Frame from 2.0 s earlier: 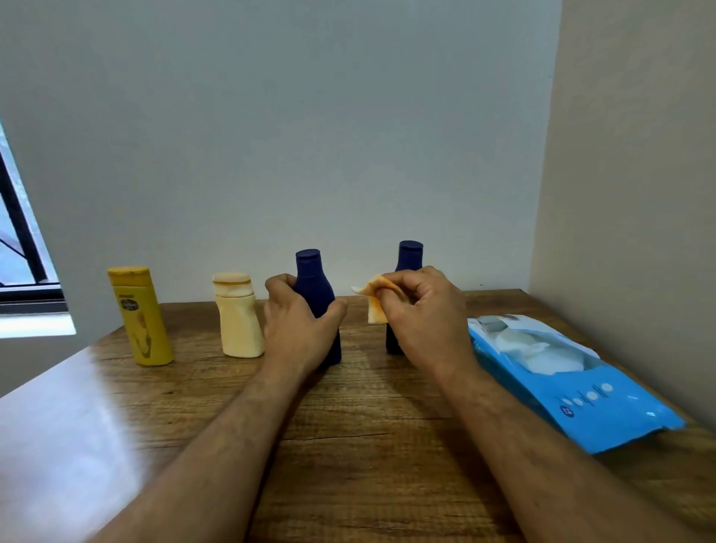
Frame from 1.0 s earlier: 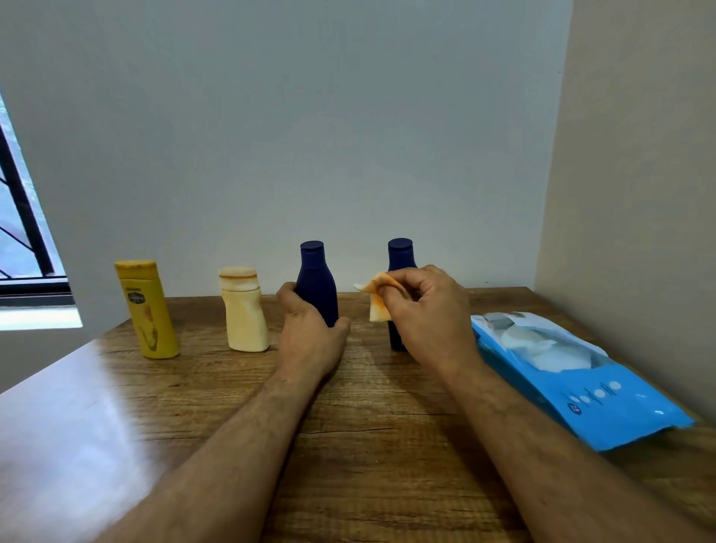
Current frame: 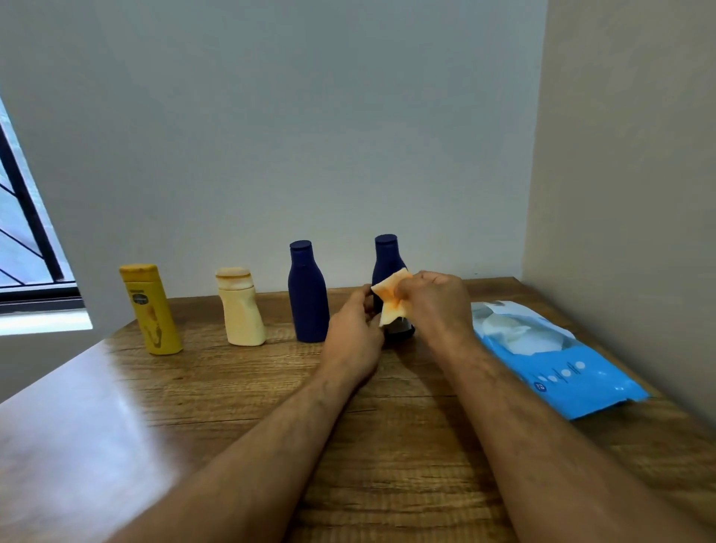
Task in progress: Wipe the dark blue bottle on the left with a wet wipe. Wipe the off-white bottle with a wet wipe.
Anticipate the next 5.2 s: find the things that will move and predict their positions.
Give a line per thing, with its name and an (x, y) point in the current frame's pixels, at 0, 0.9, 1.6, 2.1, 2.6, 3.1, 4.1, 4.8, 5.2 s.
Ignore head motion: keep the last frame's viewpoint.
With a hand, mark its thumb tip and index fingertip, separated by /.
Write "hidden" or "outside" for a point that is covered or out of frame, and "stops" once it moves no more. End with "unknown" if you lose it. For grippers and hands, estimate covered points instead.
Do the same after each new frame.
off-white bottle: (239, 308) (239, 308) (239, 308) (240, 306) (249, 319) (245, 334) (241, 318) (253, 327) (233, 318)
orange-stained wet wipe: (392, 294) (396, 303) (298, 320) (262, 337) (278, 288) (261, 304) (242, 364) (235, 335) (233, 360)
left hand: (379, 317)/(377, 288) (372, 327)/(358, 297) (242, 292)/(218, 267) (263, 313)/(210, 300) (282, 334)/(271, 298) (227, 298)/(270, 307) (207, 285)/(267, 297) (238, 292)/(282, 304) (204, 278)/(267, 289)
right hand: (398, 281)/(395, 293) (400, 288)/(408, 302) (292, 306)/(292, 317) (253, 325)/(256, 333) (277, 280)/(266, 282) (264, 298)/(257, 286) (237, 364)/(228, 352) (231, 335)/(221, 326) (231, 360)/(215, 351)

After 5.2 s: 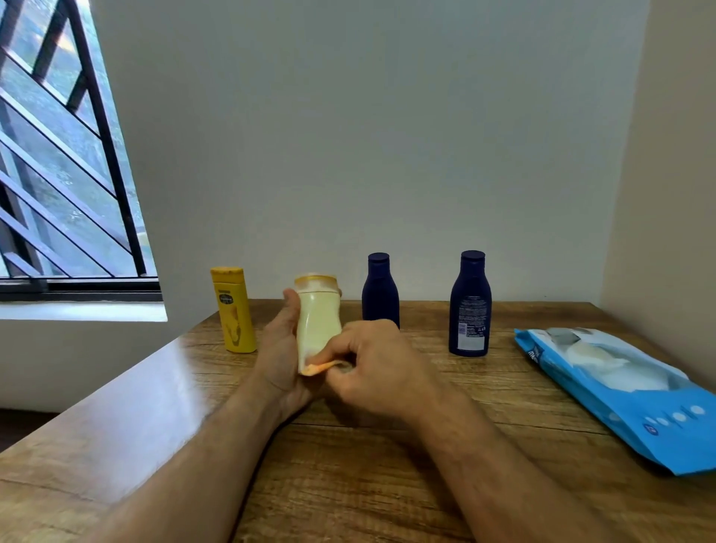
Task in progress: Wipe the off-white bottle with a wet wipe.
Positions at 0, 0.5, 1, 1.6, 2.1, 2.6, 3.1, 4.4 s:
off-white bottle: (319, 325) (318, 323) (320, 330) (324, 326) (331, 331) (340, 343) (339, 345) (334, 329)
orange-stained wet wipe: (321, 366) (331, 366) (328, 334) (317, 356) (325, 351) (346, 316) (352, 303) (320, 374)
left hand: (296, 284)/(348, 299) (298, 285)/(340, 303) (304, 300)/(340, 310) (314, 290)/(357, 309) (305, 292)/(354, 308) (318, 300)/(355, 313) (330, 297)/(363, 313) (314, 290)/(362, 310)
right hand: (321, 366)/(305, 355) (327, 366)/(313, 357) (333, 335)/(313, 328) (321, 359)/(302, 350) (330, 351)/(312, 338) (348, 318)/(339, 305) (352, 306)/(346, 295) (321, 377)/(306, 369)

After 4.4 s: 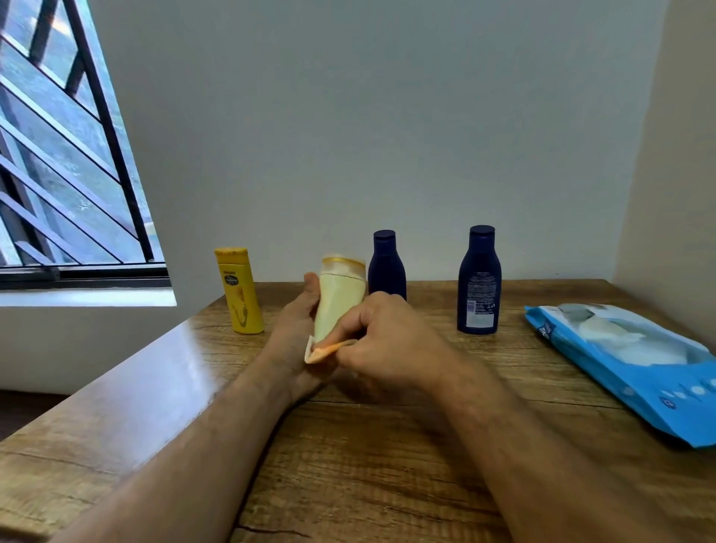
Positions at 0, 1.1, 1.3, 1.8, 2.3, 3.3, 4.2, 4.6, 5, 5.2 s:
off-white bottle: (339, 307) (347, 315) (353, 327) (352, 309) (346, 325) (330, 287) (324, 284) (331, 286) (331, 290) (334, 292)
orange-stained wet wipe: (326, 350) (372, 276) (356, 281) (368, 273) (367, 275) (385, 260) (367, 261) (339, 288) (350, 281) (357, 271)
left hand: (318, 268)/(368, 288) (343, 276)/(378, 290) (367, 290)/(386, 298) (353, 284)/(367, 278) (351, 278)/(359, 288) (345, 291)/(338, 262) (332, 292)/(323, 264) (331, 298)/(331, 269) (328, 302)/(343, 272) (330, 304)/(346, 279)
right hand: (326, 354)/(311, 345) (380, 278)/(367, 268) (367, 283)/(354, 272) (373, 275)/(362, 267) (370, 278)/(358, 270) (384, 253)/(379, 245) (365, 262)/(359, 251) (338, 288)/(332, 275) (345, 282)/(341, 274) (353, 270)/(351, 266)

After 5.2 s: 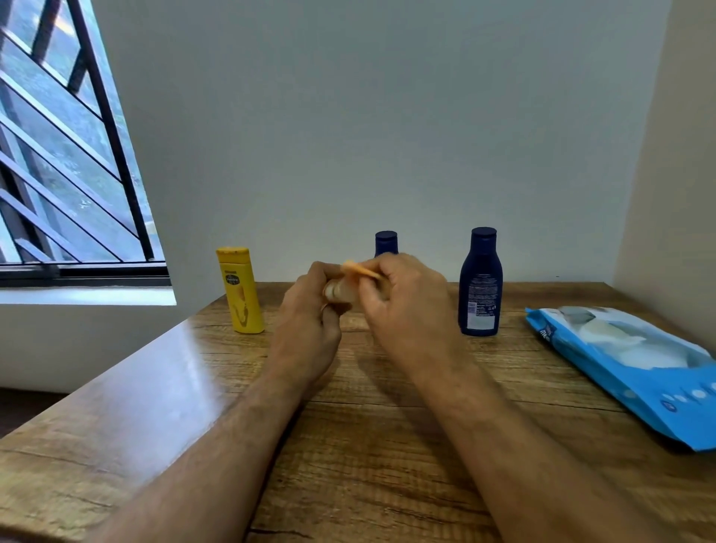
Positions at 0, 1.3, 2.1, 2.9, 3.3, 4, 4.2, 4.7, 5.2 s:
off-white bottle: (336, 293) (326, 300) (333, 281) (327, 305) (326, 303) (326, 303) (327, 301) (323, 290) (334, 301)
orange-stained wet wipe: (359, 272) (355, 302) (373, 274) (354, 297) (353, 295) (342, 301) (345, 309) (355, 290) (350, 291)
left hand: (332, 305)/(348, 280) (313, 271)/(300, 267) (322, 312)/(342, 274) (350, 313)/(344, 293) (351, 306)/(341, 285) (351, 306)/(343, 287) (352, 307)/(342, 285) (347, 308)/(328, 277) (334, 279)/(330, 258)
right hand: (356, 271)/(354, 267) (351, 301)/(341, 295) (368, 270)/(359, 263) (348, 299)/(344, 289) (346, 299)/(342, 283) (339, 303)/(333, 289) (339, 313)/(333, 297) (349, 293)/(340, 281) (351, 293)/(340, 284)

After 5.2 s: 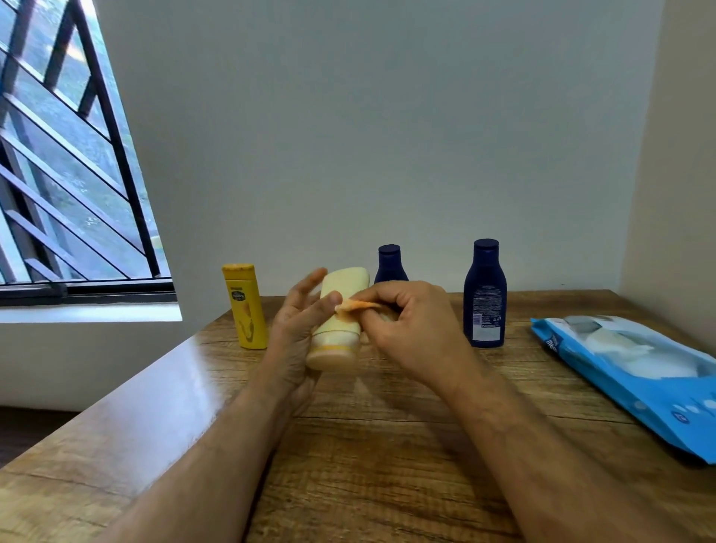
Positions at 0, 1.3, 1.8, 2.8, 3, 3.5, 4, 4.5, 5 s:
off-white bottle: (339, 317) (341, 315) (339, 311) (339, 323) (350, 328) (356, 323) (355, 324) (349, 323) (348, 323)
orange-stained wet wipe: (355, 307) (333, 356) (334, 357) (349, 337) (370, 300) (359, 318) (362, 325) (359, 321) (373, 306)
left hand: (339, 294)/(334, 273) (326, 310)/(356, 313) (321, 301)/(357, 304) (328, 282)/(379, 303) (340, 294)/(377, 305) (339, 299)/(374, 306) (335, 299)/(368, 307) (340, 305)/(362, 302) (383, 344)/(364, 313)
right hand: (355, 309)/(344, 300) (335, 353)/(316, 344) (337, 361)/(314, 353) (333, 339)/(325, 331) (364, 300)/(354, 293) (359, 315)/(344, 304) (351, 329)/(344, 322) (352, 325)/(341, 316) (364, 302)/(360, 301)

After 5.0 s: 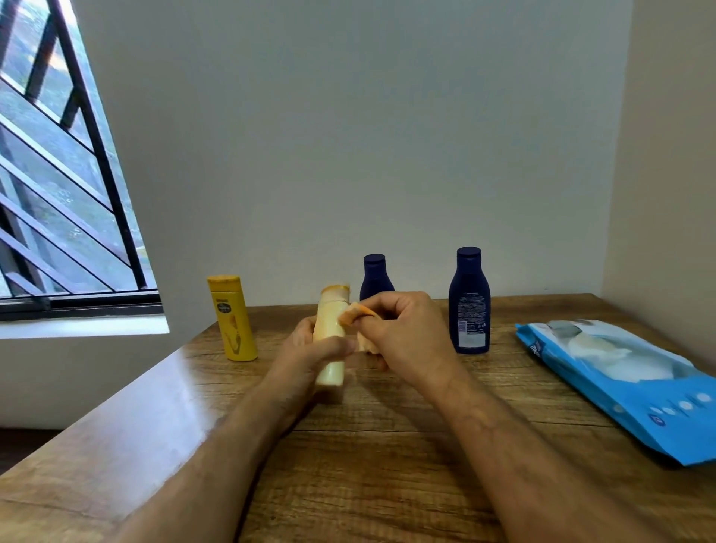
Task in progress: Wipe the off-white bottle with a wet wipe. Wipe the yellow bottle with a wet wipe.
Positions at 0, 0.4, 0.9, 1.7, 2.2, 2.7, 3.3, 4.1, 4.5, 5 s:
off-white bottle: (331, 335) (319, 332) (311, 321) stops
yellow bottle: (232, 319) (232, 319) (232, 319) (232, 319) (232, 318) (251, 308) (340, 363) (346, 353) (365, 368) (366, 380)
orange-stained wet wipe: (358, 317) (354, 329) (352, 327) (349, 332) (342, 333) (344, 321) (399, 317) (361, 400) (369, 331) (370, 319)
left hand: (368, 354)/(350, 323) (343, 339)/(301, 310) (342, 333)/(294, 316) (309, 348)/(267, 331) (264, 317)/(203, 314) (284, 302)/(243, 296) (375, 351)/(344, 323) (319, 315)/(356, 314) (353, 323)/(383, 321) (356, 333)/(392, 339)
right hand: (349, 313)/(345, 311) (347, 331)/(340, 323) (348, 327)/(341, 317) (344, 331)/(338, 320) (335, 333)/(328, 323) (343, 320)/(334, 308) (397, 317)/(388, 308) (357, 395)/(339, 393) (372, 333)/(363, 319) (371, 322)/(359, 308)

